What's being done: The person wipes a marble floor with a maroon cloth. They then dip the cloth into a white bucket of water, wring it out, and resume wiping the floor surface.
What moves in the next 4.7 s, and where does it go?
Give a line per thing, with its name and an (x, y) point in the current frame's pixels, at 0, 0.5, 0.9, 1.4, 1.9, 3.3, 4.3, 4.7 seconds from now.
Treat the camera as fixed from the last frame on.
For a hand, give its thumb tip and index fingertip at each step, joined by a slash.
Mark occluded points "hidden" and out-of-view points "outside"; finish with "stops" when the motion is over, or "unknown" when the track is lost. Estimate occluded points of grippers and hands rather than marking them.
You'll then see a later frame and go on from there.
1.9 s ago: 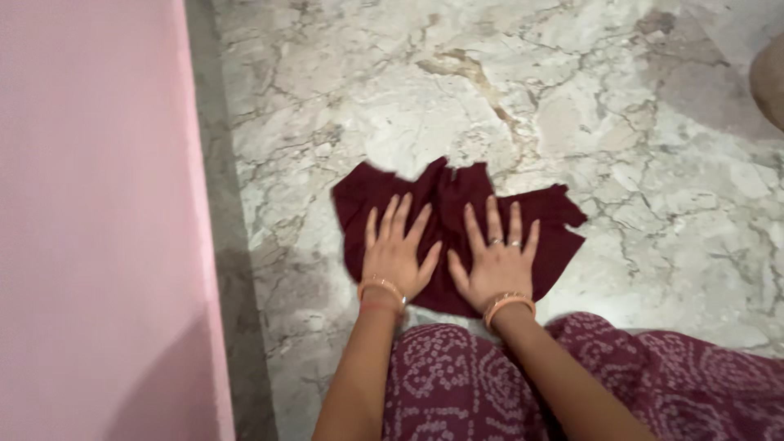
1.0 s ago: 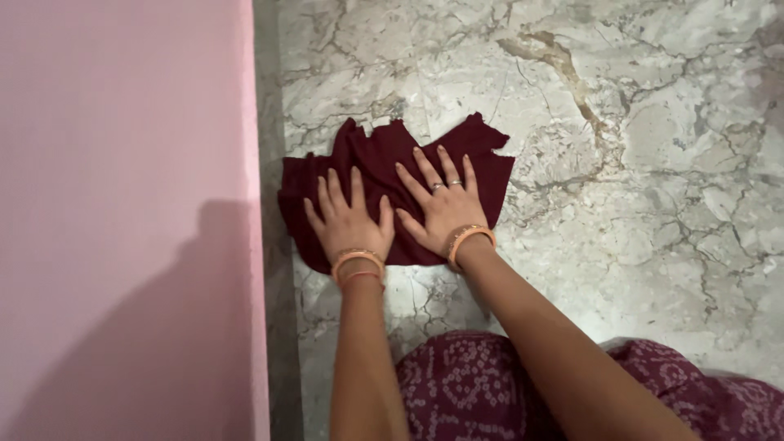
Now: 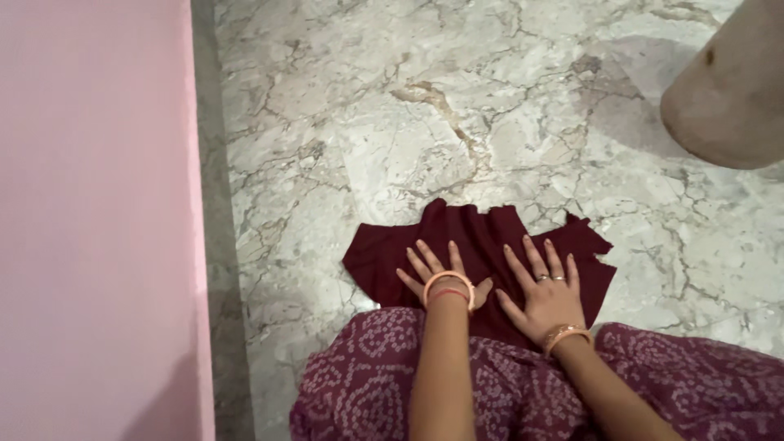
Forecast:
maroon cloth: (480, 263) (483, 230) (482, 186) (488, 181) (560, 242) (600, 167) (573, 241) (567, 183)
left hand: (493, 284)/(449, 242) (497, 245)/(454, 205) (498, 198)/(459, 163) (502, 191)/(469, 163) (578, 262)/(540, 220) (608, 182)/(591, 147) (579, 270)/(557, 224) (586, 210)/(556, 174)
right hand: (500, 292)/(507, 246) (500, 252)/(505, 209) (502, 204)/(505, 164) (510, 197)/(506, 155) (581, 272)/(586, 225) (605, 185)/(622, 138) (594, 268)/(603, 214) (596, 207)/(588, 153)

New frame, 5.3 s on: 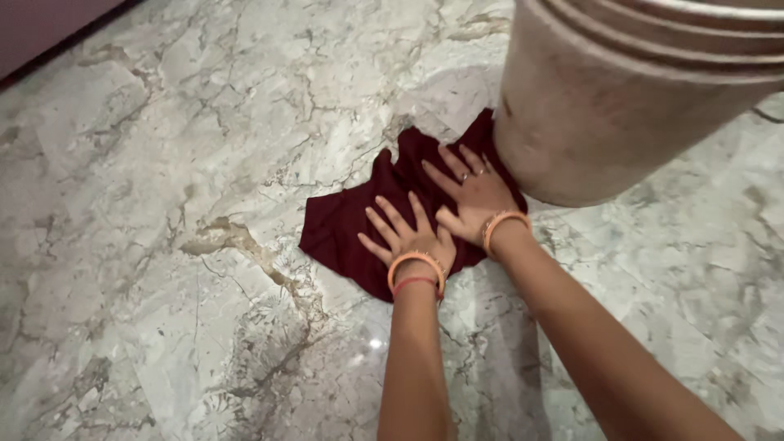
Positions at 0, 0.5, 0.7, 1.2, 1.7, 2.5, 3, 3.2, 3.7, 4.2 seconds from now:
maroon cloth: (414, 203) (491, 295) (558, 321) (680, 334) (689, 265) outside outside outside outside outside
left hand: (443, 222)/(410, 193) (528, 321)/(485, 279) (605, 357)/(552, 303) (720, 374)/(664, 299) (716, 293)/(671, 233) outside/(769, 341) outside outside outside outside
right hand: (439, 213)/(426, 162) (529, 313)/(507, 253) (605, 345)/(578, 275) (724, 368)/(725, 302) (726, 288)/(732, 226) outside outside outside outside outside

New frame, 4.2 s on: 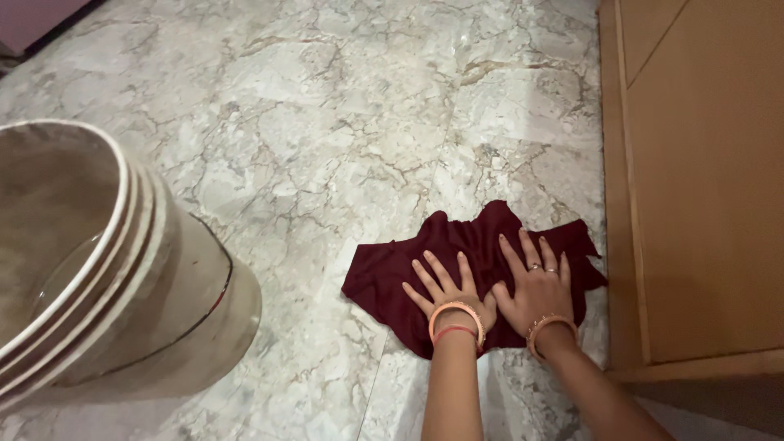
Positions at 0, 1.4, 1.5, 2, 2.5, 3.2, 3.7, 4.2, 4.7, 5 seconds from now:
maroon cloth: (479, 273) (476, 426) (468, 437) (449, 400) (427, 397) outside outside outside outside outside
left hand: (494, 293)/(457, 253) outside/(466, 389) outside/(453, 403) outside/(434, 367) (445, 440)/(411, 367) outside outside outside outside outside
right hand: (499, 284)/(503, 236) outside/(522, 411) outside/(511, 429) (470, 440)/(487, 378) (452, 435)/(464, 379) outside outside/(328, 423) outside outside outside

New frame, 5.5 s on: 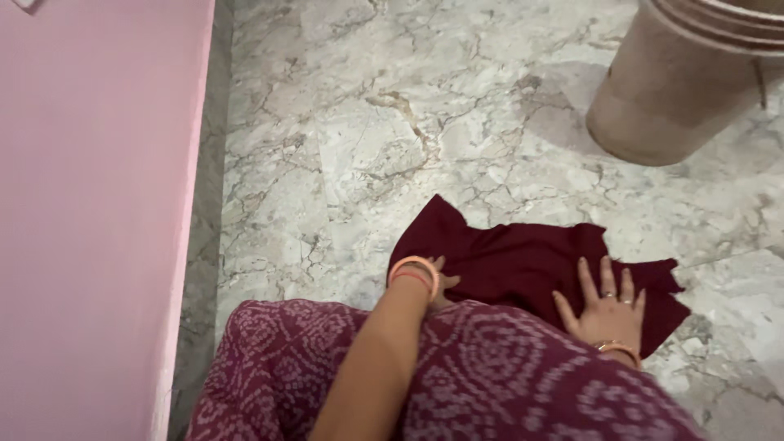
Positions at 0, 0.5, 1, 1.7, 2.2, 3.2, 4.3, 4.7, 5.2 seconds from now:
maroon cloth: (534, 267) (524, 269) (505, 272) (401, 311) (310, 264) (413, 314) (474, 314) (482, 328) (490, 274)
left hand: (454, 309)/(461, 277) (492, 339)/(492, 289) (475, 295)/(484, 264) (389, 349)/(395, 303) (296, 284)/(282, 247) (414, 326)/(392, 289) (469, 333)/(450, 290) (475, 343)/(460, 296) (477, 285)/(467, 243)
right hand: (557, 295)/(585, 258) (543, 283)/(573, 252) (520, 295)/(543, 257) (418, 339)/(414, 286) (327, 278)/(333, 238) (446, 340)/(449, 296) (505, 334)/(527, 299) (512, 365)/(542, 326) (518, 314)/(541, 275)

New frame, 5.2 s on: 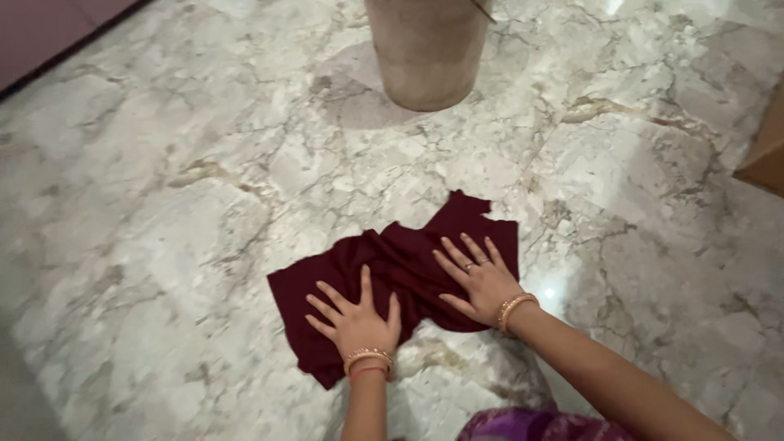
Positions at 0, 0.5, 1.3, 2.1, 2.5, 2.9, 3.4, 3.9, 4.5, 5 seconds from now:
maroon cloth: (398, 279) (486, 199) (611, 204) (433, 275) (379, 278) (375, 287) (389, 333) (363, 309) (304, 336) (361, 347)
left hand: (394, 296)/(361, 266) (486, 203)/(453, 178) (582, 226)/(570, 190) (399, 313)/(379, 275) (355, 311)/(331, 276) (353, 315)/(324, 286) (379, 369)/(335, 339) (349, 345)/(311, 309) (303, 361)/(256, 354) (384, 373)/(330, 364)
right hand: (442, 296)/(436, 250) (523, 220)/(531, 177) (636, 230)/(682, 205) (465, 290)/(486, 242) (415, 293)/(420, 243) (418, 299)/(422, 252) (433, 345)/(430, 294) (408, 324)/(406, 275) (350, 335)/(333, 282) (402, 348)/(375, 307)

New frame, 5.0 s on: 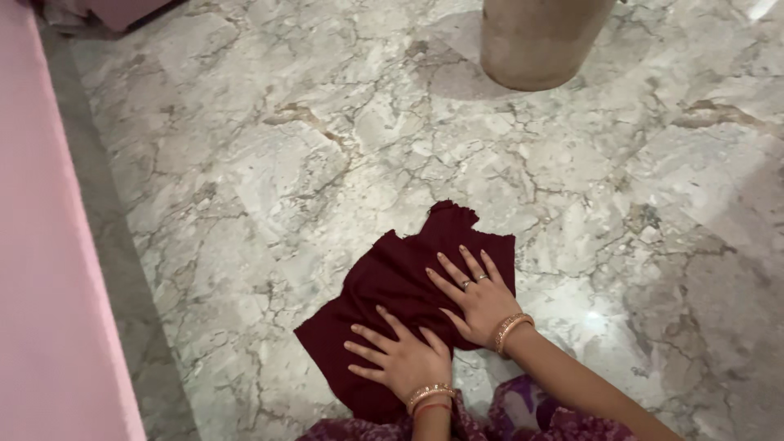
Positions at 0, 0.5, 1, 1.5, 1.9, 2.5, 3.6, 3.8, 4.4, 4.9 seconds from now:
maroon cloth: (407, 300) (425, 265) (480, 236) (584, 242) (520, 260) (549, 250) (395, 182) (351, 180) (277, 235) (328, 301)
left hand: (423, 329)/(375, 307) (434, 286)/(397, 255) (484, 258)/(449, 225) (565, 267)/(554, 217) (502, 280)/(490, 232) (539, 257)/(514, 212) (358, 202)/(346, 171) (323, 203)/(306, 177) (268, 249)/(233, 235) (323, 319)/(282, 310)
right hand: (445, 312)/(428, 268) (464, 281)/(452, 241) (513, 255)/(513, 214) (597, 276)/(630, 237) (532, 296)/(554, 252) (569, 281)/(589, 234) (435, 204)/(429, 164) (387, 201)/(381, 162) (295, 255)/(283, 220) (363, 322)/(329, 288)

